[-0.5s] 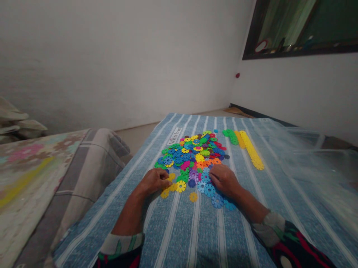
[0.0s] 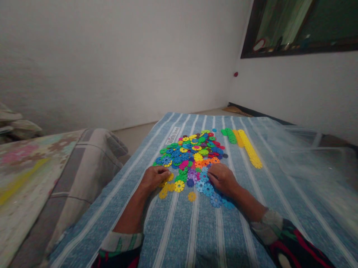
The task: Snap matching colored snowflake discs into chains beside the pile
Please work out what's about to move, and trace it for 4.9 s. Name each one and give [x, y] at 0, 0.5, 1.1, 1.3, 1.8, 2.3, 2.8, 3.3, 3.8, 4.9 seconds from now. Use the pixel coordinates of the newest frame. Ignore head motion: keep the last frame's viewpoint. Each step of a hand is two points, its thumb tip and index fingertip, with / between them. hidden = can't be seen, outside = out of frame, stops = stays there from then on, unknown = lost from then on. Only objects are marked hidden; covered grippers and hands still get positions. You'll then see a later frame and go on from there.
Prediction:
small amber snowflake disc: [170, 177] [171, 176] [174, 172] [183, 173] [191, 179] [194, 177] [241, 143] [241, 143] [241, 145] hidden
left hand: [171, 173]/[170, 176] [172, 178]/[169, 178] [176, 173]/[171, 175] [186, 175]/[179, 177] [193, 181]/[188, 182] [193, 180]/[193, 178] [185, 172]/[183, 176] [179, 169]/[177, 172] [179, 168]/[177, 172] unknown
right hand: [208, 173]/[209, 178] [208, 173]/[209, 179] [203, 174]/[204, 179] [196, 178]/[195, 180] [193, 181]/[195, 184] [195, 177]/[197, 180] [244, 141]/[242, 142] [243, 143]/[242, 144] [243, 143]/[242, 143] [215, 166]/[215, 169]

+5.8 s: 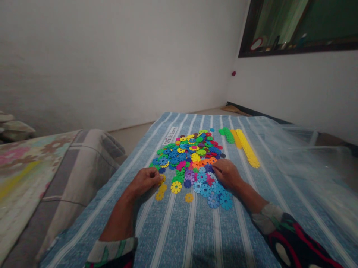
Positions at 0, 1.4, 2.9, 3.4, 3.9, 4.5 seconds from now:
small amber snowflake disc: [163, 188] [164, 187] [187, 180] [187, 182] [220, 151] [239, 145]
left hand: [165, 178]/[156, 182] [165, 189]/[161, 187] [187, 181]/[180, 184] [190, 183]/[184, 185] [181, 174]/[177, 178] [170, 171]/[166, 179]
right hand: [214, 167]/[212, 170] [213, 167]/[213, 171] [190, 183]/[192, 186] [188, 185]/[190, 185] [220, 152]/[220, 154] [242, 144]/[240, 145]

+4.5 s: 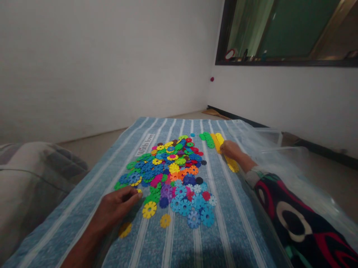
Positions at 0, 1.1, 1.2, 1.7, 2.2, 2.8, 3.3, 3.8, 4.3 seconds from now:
small amber snowflake disc: [165, 220] [165, 220] [165, 220] [165, 220] [165, 220] [168, 222] [179, 193] [197, 172] [220, 152]
left hand: [142, 194]/[137, 203] [133, 224]/[123, 221] [131, 229]/[122, 223] [129, 233]/[125, 231] [167, 223]/[164, 224] [165, 229]/[164, 225] [182, 196]/[175, 198] [176, 188]/[174, 190] [157, 179]/[155, 183]
right hand: [223, 150]/[221, 151] [198, 177]/[199, 180] [199, 177]/[199, 180] [198, 178]/[199, 182] [199, 178]/[198, 181] [198, 178]/[198, 181] [182, 193]/[182, 196] [198, 171]/[198, 174] [222, 150]/[221, 152]

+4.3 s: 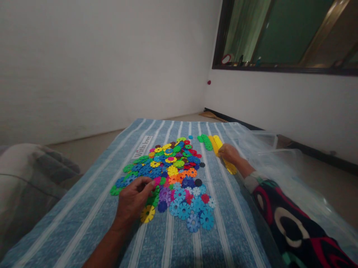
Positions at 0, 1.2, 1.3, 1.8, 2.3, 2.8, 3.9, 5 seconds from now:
large yellow snowflake disc: [147, 214] [147, 214] [147, 214] [147, 214] [147, 214] [149, 218] [134, 200] [174, 201]
large yellow snowflake disc: [133, 202] [133, 202] [133, 202] [133, 202] [133, 202] hidden [132, 205] [175, 204]
left hand: [156, 182]/[154, 186] [151, 184]/[149, 188] [150, 185]/[149, 188] [151, 186]/[149, 190] [143, 189]/[136, 195] [147, 221]/[140, 220] [135, 203]/[132, 203] [178, 204]/[168, 208]
right hand: [220, 153]/[219, 155] [203, 181]/[200, 183] [204, 181]/[201, 184] [203, 181]/[201, 184] [203, 182]/[201, 185] [204, 182]/[201, 185] [204, 182]/[201, 185] [178, 203]/[179, 207]

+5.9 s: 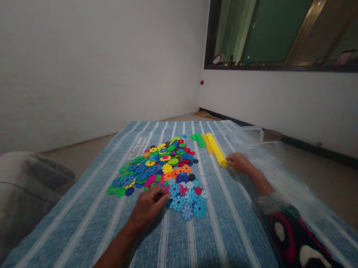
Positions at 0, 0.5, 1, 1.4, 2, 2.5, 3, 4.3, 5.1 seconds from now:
large yellow snowflake disc: [130, 184] [130, 184] [130, 184] [130, 184] [129, 186] [129, 188] [130, 187] [137, 193] [143, 188]
large blue snowflake disc: [128, 181] [128, 181] [128, 181] [127, 184] [125, 183] hidden hidden [112, 190] [112, 190]
left hand: [170, 195]/[166, 201] [170, 196]/[165, 203] [163, 192]/[161, 199] [132, 185]/[132, 182] [130, 184]/[126, 178] [122, 189]/[124, 186] [132, 189]/[130, 191] [139, 196]/[137, 198] [143, 192]/[144, 198]
right hand: [228, 162]/[226, 165] [230, 164]/[225, 162] [229, 165]/[226, 162] [199, 177]/[197, 177] [195, 183]/[190, 183] stops

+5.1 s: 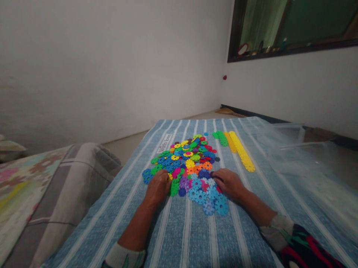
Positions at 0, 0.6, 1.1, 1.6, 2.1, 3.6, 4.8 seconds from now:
large yellow snowflake disc: [170, 176] [173, 175] [182, 167] [180, 163] [191, 165] [204, 159] [203, 160]
left hand: [169, 180]/[170, 185] [171, 176]/[171, 177] [182, 168]/[183, 165] [180, 161]/[178, 159] [188, 166]/[189, 163] [185, 164]/[182, 165] [187, 165]/[187, 162]
right hand: [216, 178]/[212, 178] [208, 186]/[208, 178] [191, 190]/[192, 179] [182, 175]/[184, 174] [194, 165]/[191, 165] [206, 157]/[206, 158] [204, 159]/[204, 160]

